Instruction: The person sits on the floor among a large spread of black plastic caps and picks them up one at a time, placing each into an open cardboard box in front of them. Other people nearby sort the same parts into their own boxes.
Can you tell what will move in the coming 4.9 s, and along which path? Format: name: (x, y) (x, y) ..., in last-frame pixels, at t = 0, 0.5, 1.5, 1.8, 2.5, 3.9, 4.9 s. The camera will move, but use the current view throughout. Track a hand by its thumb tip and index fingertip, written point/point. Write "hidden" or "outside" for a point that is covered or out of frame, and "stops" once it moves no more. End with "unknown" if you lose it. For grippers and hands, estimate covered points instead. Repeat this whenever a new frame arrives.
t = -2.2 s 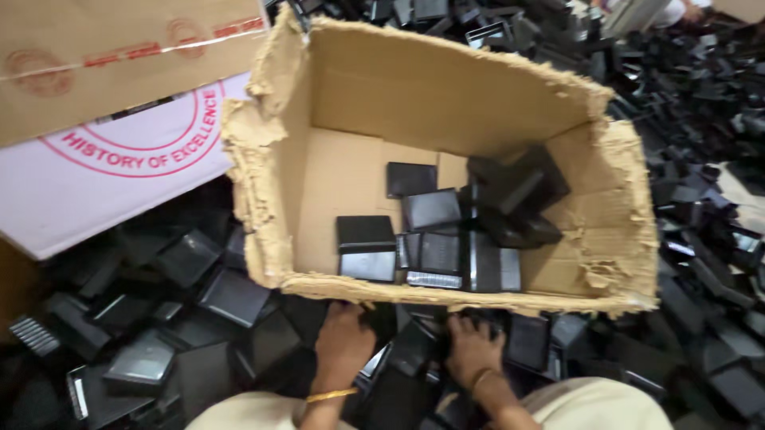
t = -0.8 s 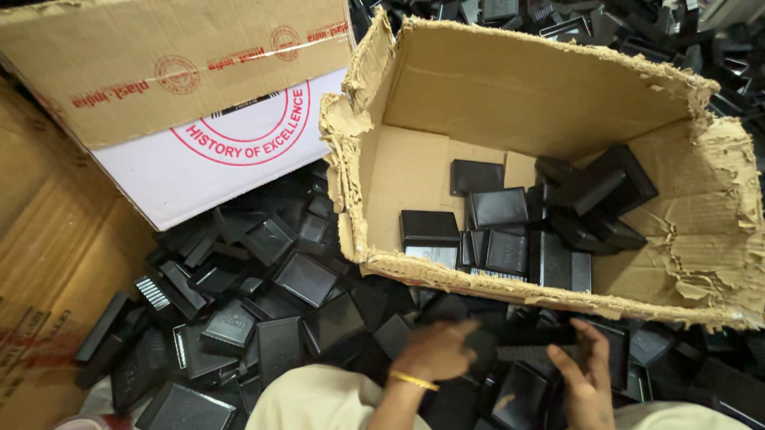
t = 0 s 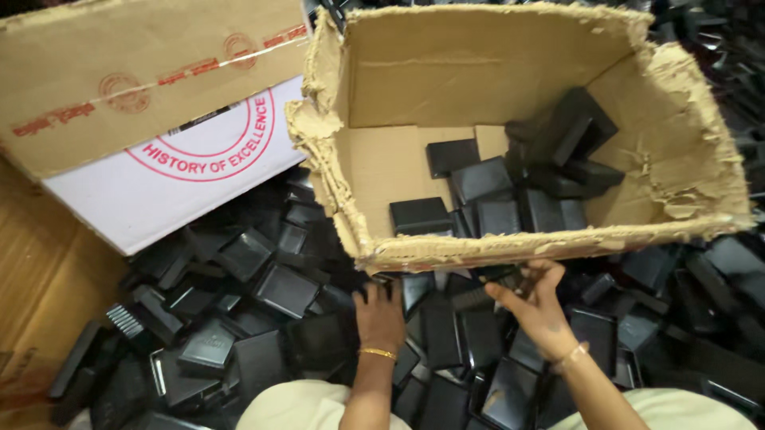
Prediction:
black plastic case: hidden (526, 384) (575, 346) (502, 209) stops
left hand: (398, 308)/(393, 272) (434, 345)/(425, 302) (464, 377)/(454, 338) (412, 294)/(403, 284) (416, 332)/(423, 306) (413, 396)/(417, 339) outside/(513, 369)
right hand: (492, 288)/(528, 266) (553, 407)/(560, 350) (635, 393)/(650, 348) (506, 365)/(503, 337) (465, 402)/(466, 361) (638, 327)/(656, 318) (549, 405)/(572, 334)

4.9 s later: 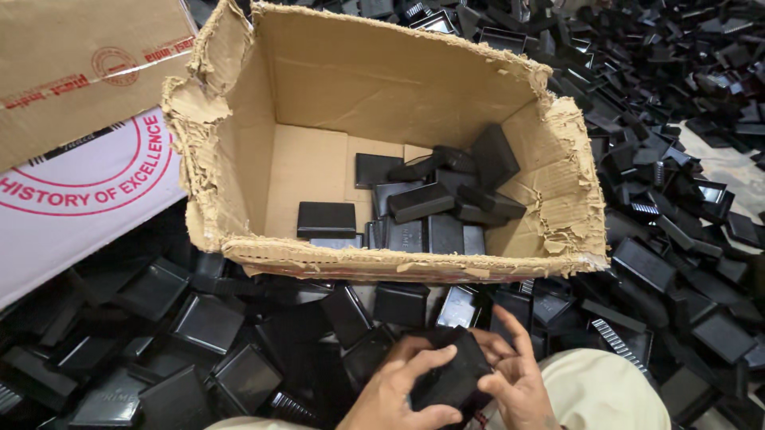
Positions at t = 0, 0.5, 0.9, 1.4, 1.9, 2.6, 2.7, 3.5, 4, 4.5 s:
black plastic case: (449, 376) (477, 354) (400, 147) stops
black plastic case: hidden hidden hidden (372, 342) (455, 378) (462, 375) (466, 357) (445, 155) stops
left hand: (454, 426)/(448, 352) (416, 370)/(403, 320) (431, 398)/(420, 352) (389, 358)/(365, 313) (476, 422)/(454, 344) (474, 424)/(459, 340) (449, 382)/(445, 333) (394, 333)/(388, 314) (408, 347)/(404, 327) (423, 344)/(419, 324)
right hand: (485, 380)/(499, 310) (522, 343)/(515, 317) (606, 270)/(611, 258) (618, 336)/(633, 337) (472, 382)/(481, 327) (482, 361)/(482, 325) (496, 354)/(490, 319) (592, 256)/(606, 246) (562, 292)/(554, 276) (558, 292)/(563, 279)

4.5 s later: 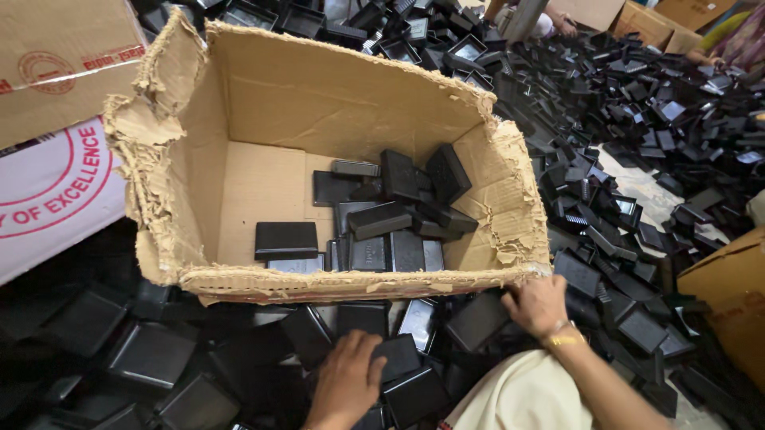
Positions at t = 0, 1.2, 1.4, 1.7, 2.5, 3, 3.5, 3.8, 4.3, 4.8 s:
black plastic case: (396, 357) (386, 355) (389, 359) (401, 358) (412, 356) (459, 260) (436, 172) stops
black plastic case: hidden hidden hidden hidden hidden hidden (369, 357) (373, 362) (365, 339) (368, 345)
left hand: (381, 358)/(377, 339) (390, 372)/(380, 330) (394, 381)/(387, 339) (398, 381)/(395, 342) (416, 402)/(398, 337) (373, 354)/(357, 326) outside/(394, 377) (395, 382)/(369, 331) (377, 366)/(359, 322) (382, 370)/(363, 326)
right hand: (503, 299)/(507, 287) (431, 418)/(418, 381) (422, 414)/(415, 389) (417, 392)/(410, 340) (441, 337)/(424, 311) (507, 286)/(523, 274) (440, 335)/(470, 318) (427, 357)/(445, 337) (456, 348)/(453, 339) (436, 318)/(447, 308)

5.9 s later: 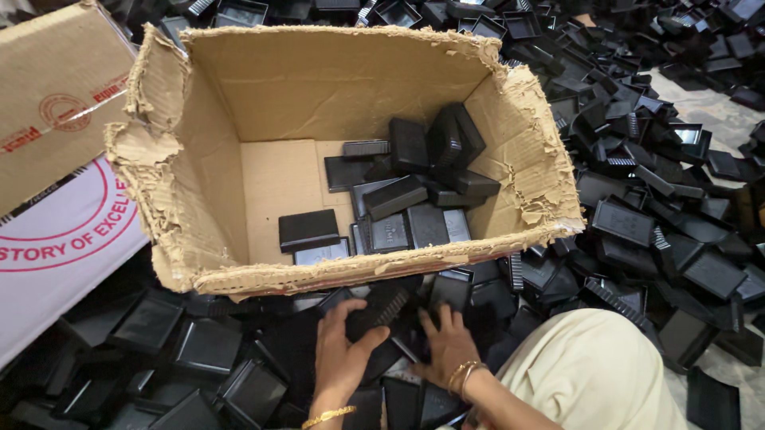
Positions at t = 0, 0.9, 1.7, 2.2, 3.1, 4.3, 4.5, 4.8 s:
black plastic case: (380, 313) (441, 328) (442, 330) (424, 333) (322, 200) stops
black plastic case: hidden hidden hidden hidden (422, 331) (401, 338) (421, 330) (462, 339)
left hand: (384, 333)/(363, 307) (440, 375)/(431, 322) (447, 378)/(435, 324) (410, 353)/(398, 314) (400, 336)/(393, 317) (371, 337)/(408, 304) (429, 339)/(412, 306) (470, 374)/(445, 325)
right hand: (403, 373)/(409, 305) (437, 367)/(446, 285) (439, 343)/(446, 286) (456, 332)/(456, 296) (564, 275)/(572, 274) (581, 261)/(589, 256) (557, 275)/(543, 245) (487, 356)/(473, 304)

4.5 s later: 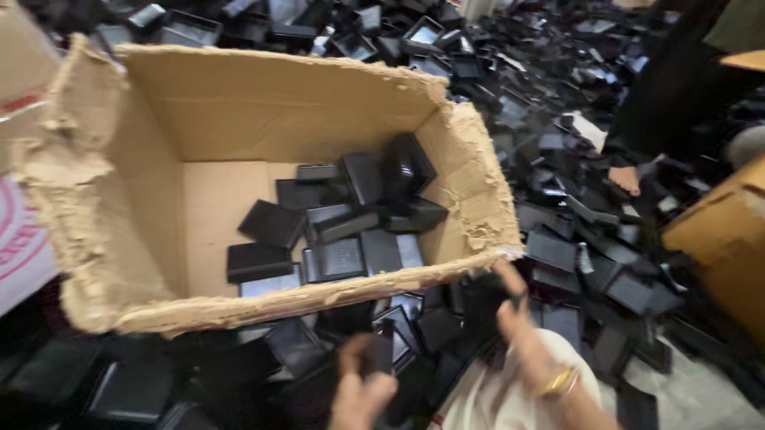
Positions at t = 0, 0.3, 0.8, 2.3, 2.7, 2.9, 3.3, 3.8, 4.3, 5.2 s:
black plastic case: (375, 356) (416, 363) (439, 346) (392, 171) stops
black plastic case: hidden hidden hidden (335, 331) (332, 340) (337, 344) (334, 348) (433, 372) (427, 356) (270, 203)
left hand: (383, 365)/(366, 331) (423, 400)/(398, 349) (397, 379)/(397, 343) (333, 352)/(302, 357) (329, 359)/(298, 365) (337, 356)/(304, 359) (333, 364)/(301, 367) (421, 409)/(412, 362) (405, 392)/(407, 354) (379, 369)/(376, 353)
right hand: (502, 296)/(490, 267) (439, 379)/(426, 327) (452, 343)/(448, 301) (473, 270)/(482, 271) (507, 246)/(517, 228) (539, 240)/(556, 209) (477, 295)/(485, 275) (463, 401)/(471, 314) (463, 348)/(474, 299) (468, 317)/(458, 265)

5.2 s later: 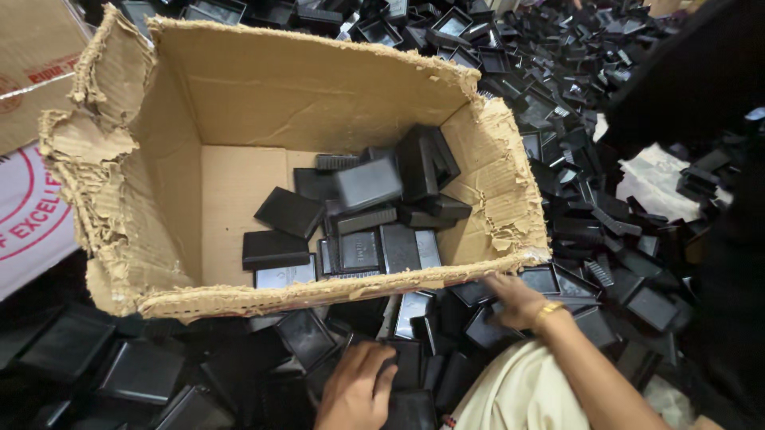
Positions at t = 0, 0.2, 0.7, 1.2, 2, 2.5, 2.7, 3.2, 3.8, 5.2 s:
black plastic case: (380, 364) (372, 358) (376, 357) (382, 359) (434, 353) (436, 329) (437, 325) (382, 226) (310, 180) (310, 180)
black plastic case: hidden hidden hidden hidden hidden hidden hidden hidden (367, 363) (423, 369)
left hand: (391, 367)/(389, 351) (383, 371)/(382, 354) (386, 370)/(382, 353) (391, 366)/(385, 350) (430, 412)/(412, 349) (419, 380)/(397, 333) (408, 372)/(391, 326) (339, 357)/(297, 317) (346, 357)/(340, 335) (421, 421)/(409, 358)
right hand: (482, 319)/(474, 265) (470, 309)/(450, 271) (481, 331)/(471, 290) (447, 347)/(438, 284) (444, 399)/(434, 314) (453, 333)/(437, 294) (456, 334)/(450, 308) (432, 248)/(446, 199) (544, 322)/(565, 290) (439, 407)/(466, 315)

